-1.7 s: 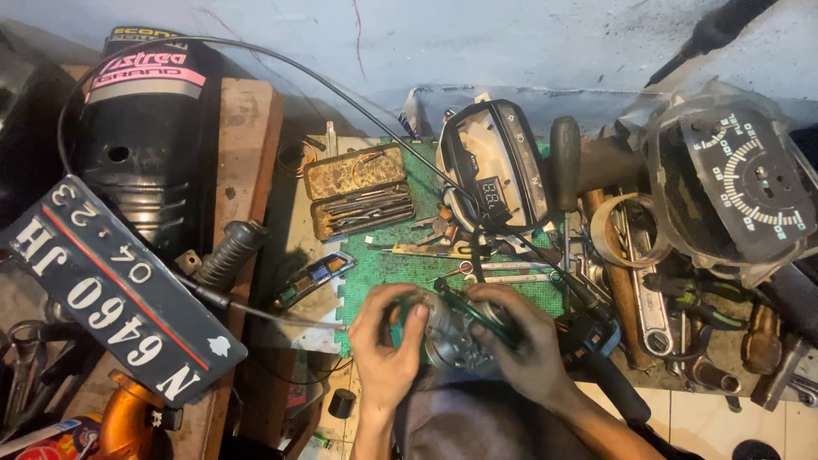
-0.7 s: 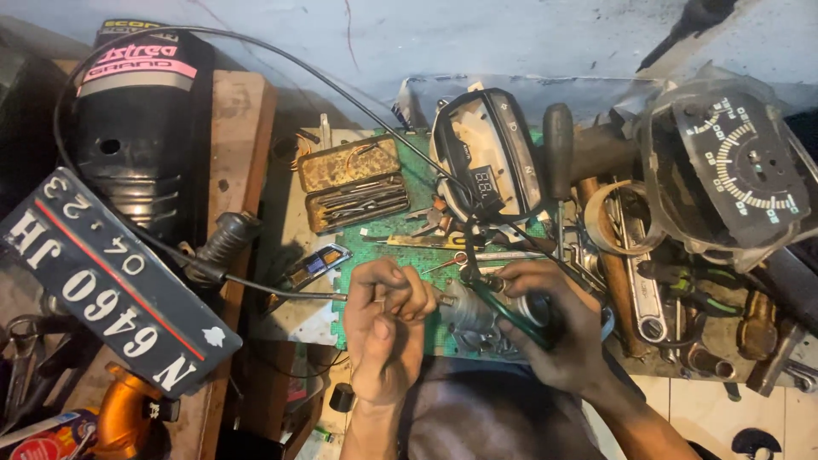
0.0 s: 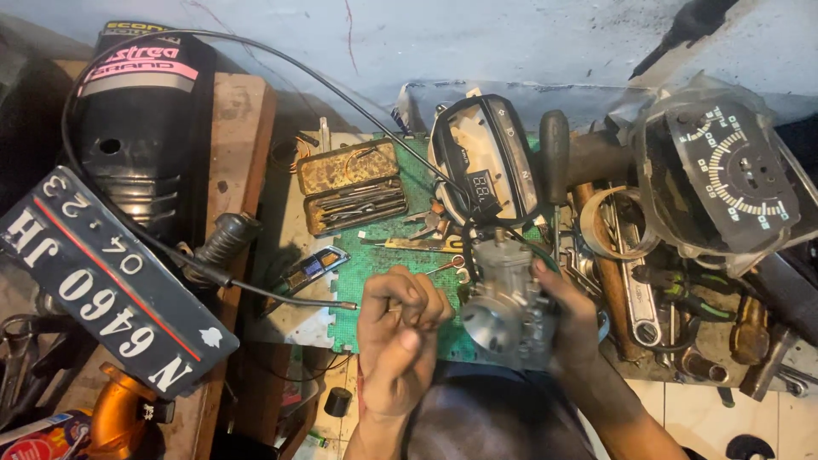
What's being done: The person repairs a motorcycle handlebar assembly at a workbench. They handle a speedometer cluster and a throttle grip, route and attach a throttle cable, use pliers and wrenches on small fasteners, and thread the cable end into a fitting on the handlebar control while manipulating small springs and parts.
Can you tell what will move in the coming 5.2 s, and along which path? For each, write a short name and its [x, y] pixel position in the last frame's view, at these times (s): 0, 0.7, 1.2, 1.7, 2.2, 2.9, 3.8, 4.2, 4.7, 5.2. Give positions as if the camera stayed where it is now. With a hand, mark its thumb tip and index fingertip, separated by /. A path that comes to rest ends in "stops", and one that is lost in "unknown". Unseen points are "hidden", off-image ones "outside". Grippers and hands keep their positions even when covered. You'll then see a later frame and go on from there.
silver carburetor body: [507, 307] [503, 317] [457, 306] [442, 287] [444, 272] [470, 274] [467, 265] [467, 263] [479, 260] [469, 269]
black-handled screwdriver: [555, 185] [555, 185] [555, 185] [555, 185] [560, 179] outside [704, 224] [693, 209] [674, 158] [670, 143]
grey metal carburetor cap: [500, 249] [483, 280] [467, 299] [453, 276] [451, 259] [475, 262] stops
left hand: [411, 333]/[412, 299] [456, 307]/[445, 263] [486, 320]/[458, 254] [464, 293]/[443, 243] [460, 277]/[442, 227] [493, 279]/[462, 233] [497, 267]/[466, 233] [496, 267]/[466, 234] [481, 248]/[470, 235] [504, 272]/[466, 234]
right hand: [545, 266]/[515, 252] [535, 287]/[523, 261] [482, 289]/[483, 256] [569, 234]/[589, 218] [571, 221]/[587, 186] [700, 229]/[715, 232] [597, 229]/[621, 218] [585, 222]/[616, 207] [569, 211]/[611, 150] [743, 86]/[731, 104]

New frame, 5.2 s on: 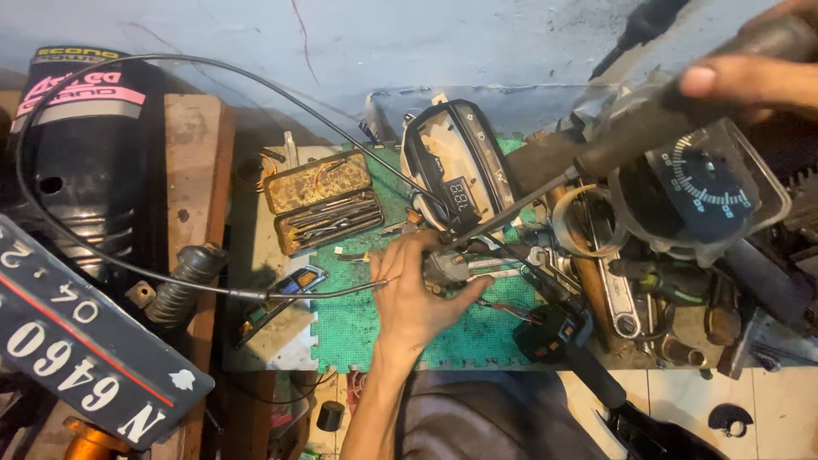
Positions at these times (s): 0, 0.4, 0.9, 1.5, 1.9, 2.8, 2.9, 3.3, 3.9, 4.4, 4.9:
black-handled screwdriver: [633, 135] [638, 150] [637, 153] [665, 151] [659, 164] [659, 170] [656, 171] [653, 162] [662, 161] [658, 157] [664, 124]
left hand: [480, 275]/[438, 239] [478, 274]/[437, 244] [478, 275]/[438, 238] [477, 273]/[438, 241] [478, 273]/[437, 239] [472, 276]/[439, 240] [473, 276]/[438, 241] [476, 274]/[438, 239] [477, 275]/[441, 240] [454, 253]/[450, 238] [460, 258]/[437, 239]
right hand: [697, 77]/[688, 94] [661, 151]/[674, 136] [669, 181]/[646, 147] [622, 211]/[573, 168] [553, 232]/[528, 201] [502, 259]/[483, 233] [506, 258]/[492, 230] [498, 259]/[473, 229] [505, 258]/[497, 230] [512, 249]/[492, 223] [576, 216]/[561, 192]

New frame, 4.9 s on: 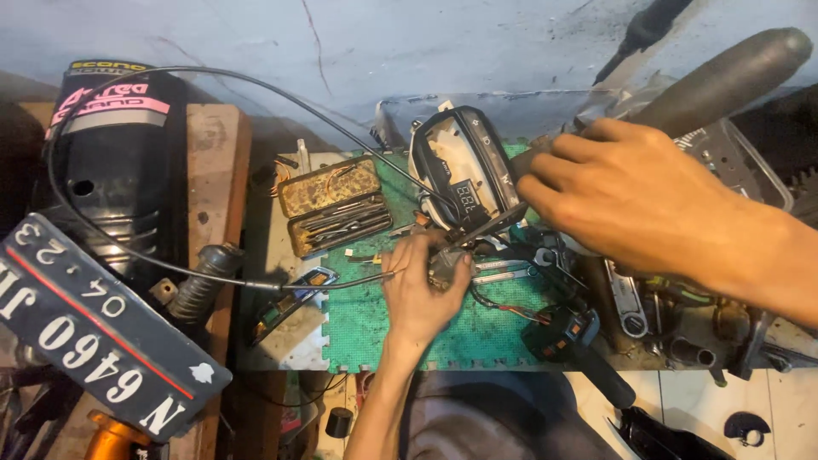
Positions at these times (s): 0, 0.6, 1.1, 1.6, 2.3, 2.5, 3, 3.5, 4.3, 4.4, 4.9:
silver carburetor body: [442, 271] [442, 274] [441, 273] [440, 274] [442, 270] [443, 270] [442, 279] [424, 277] [453, 272] [450, 271] [441, 271]
black-handled screwdriver: [645, 123] [645, 134] [643, 139] [632, 137] [624, 132] [636, 156] [637, 147] [657, 159] [685, 211] [678, 202] [464, 90]
left hand: [463, 257]/[441, 240] [463, 259]/[442, 242] [464, 259]/[441, 243] [462, 259]/[441, 244] [453, 264]/[442, 241] [452, 265]/[440, 240] [465, 277]/[438, 238] [448, 263]/[440, 252] [444, 262]/[448, 248] [448, 262]/[444, 246] [462, 262]/[434, 243]
right hand: [572, 212]/[556, 190] [557, 221]/[546, 196] [552, 220]/[521, 193] [539, 228]/[510, 199] [514, 240]/[488, 220] [503, 251]/[463, 229] [476, 259]/[447, 238] [481, 259]/[456, 241] [520, 303]/[513, 284] [510, 285]/[500, 264] [351, 185]/[358, 184]

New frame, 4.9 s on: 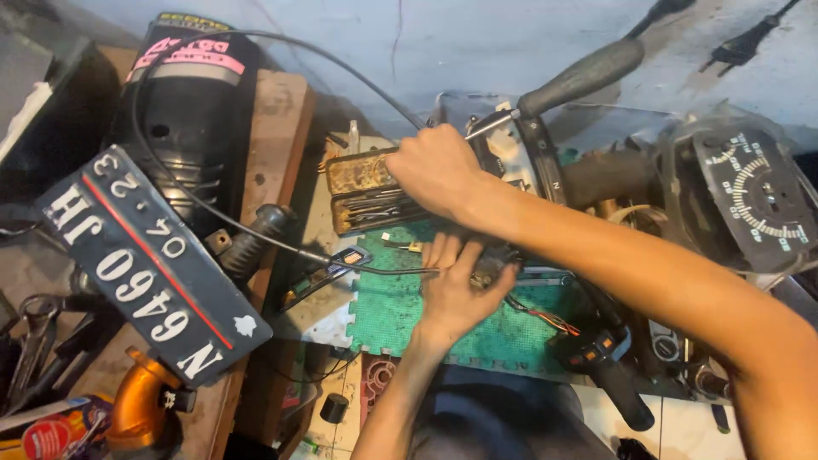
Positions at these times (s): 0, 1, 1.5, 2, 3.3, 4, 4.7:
black-handled screwdriver: [543, 97] [593, 318] [553, 355] [734, 279] [746, 240] [758, 237] [725, 218]
left hand: [513, 266]/[487, 244] [520, 274]/[503, 249] [524, 284]/[510, 251] stops
right hand: [411, 174]/[418, 174] [615, 369]/[612, 344] [532, 359]/[529, 344] [669, 294]/[658, 257] [662, 272]/[622, 240] [655, 253]/[648, 239] [602, 288]/[576, 255]

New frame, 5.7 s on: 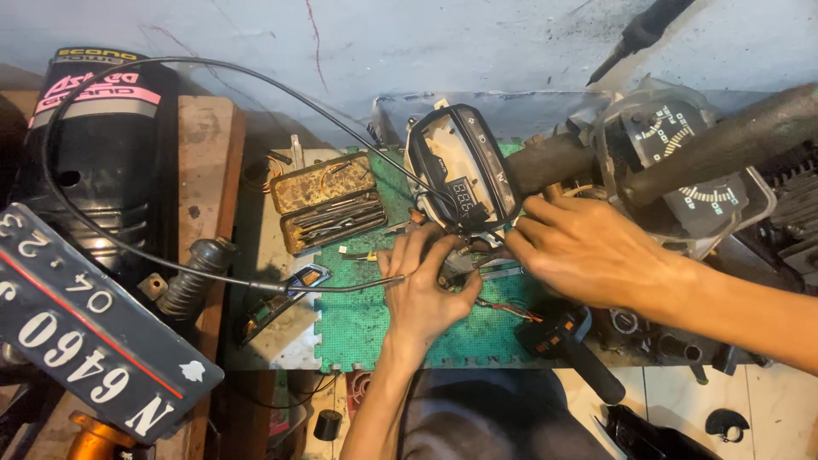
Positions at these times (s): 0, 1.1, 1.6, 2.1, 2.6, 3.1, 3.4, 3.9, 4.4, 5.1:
black-handled screwdriver: [667, 176] [670, 181] [672, 192] [667, 180] [667, 174] [671, 177] [665, 172] [664, 172] [678, 215] [642, 193]
right hand: [535, 257]/[522, 233] [547, 262]/[517, 233] [540, 267]/[525, 242] [537, 264]/[516, 237] [537, 265]/[516, 234] [544, 265]/[509, 233] [539, 262]/[521, 234] [540, 264]/[521, 238] [509, 283]/[479, 260] [427, 241]/[396, 203]

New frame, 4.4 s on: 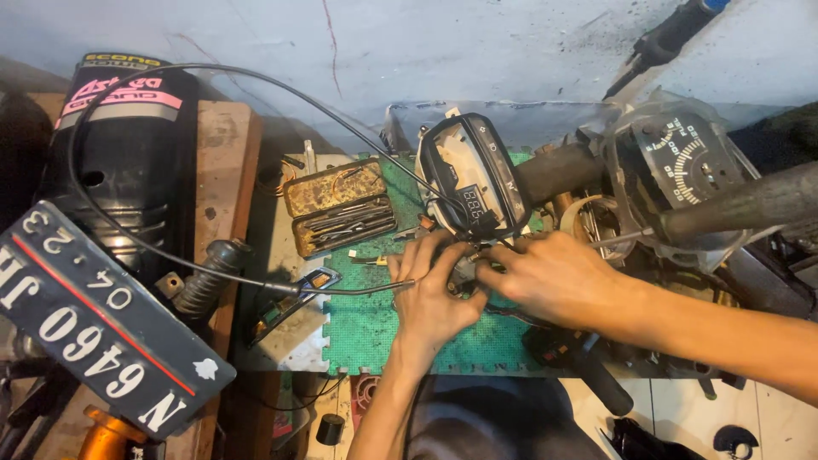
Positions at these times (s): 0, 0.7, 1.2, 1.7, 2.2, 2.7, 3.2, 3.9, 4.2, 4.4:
silver carburetor body: [463, 279] [456, 286] [462, 273] [465, 272] [472, 276] [473, 273] [451, 286] [435, 305] [456, 323] [458, 323]
black-handled screwdriver: [690, 224] [654, 201] [476, 136] [509, 206] [551, 295] [536, 279] [530, 292] [530, 286] [524, 284] [520, 282]
grey metal carburetor cap: [465, 270] hidden hidden [468, 263] [479, 266] [485, 260] [508, 246] [562, 185] [566, 158] [560, 151]
left hand: [480, 285]/[468, 247] [478, 278]/[456, 246] [474, 277]/[456, 242] [480, 278]/[467, 245] [491, 277]/[480, 249] [485, 276]/[481, 232] [467, 276]/[461, 243] [446, 305]/[443, 283] [476, 323]/[478, 303] [480, 326]/[482, 307]
right hand: [518, 288]/[488, 264] [437, 244]/[408, 206] [353, 184]/[354, 183] [600, 242]/[570, 223] [579, 278]/[572, 266] [491, 280]/[500, 256] [522, 257]/[532, 251] [587, 204]/[584, 163] [564, 189]/[589, 140] [555, 174]/[573, 133]

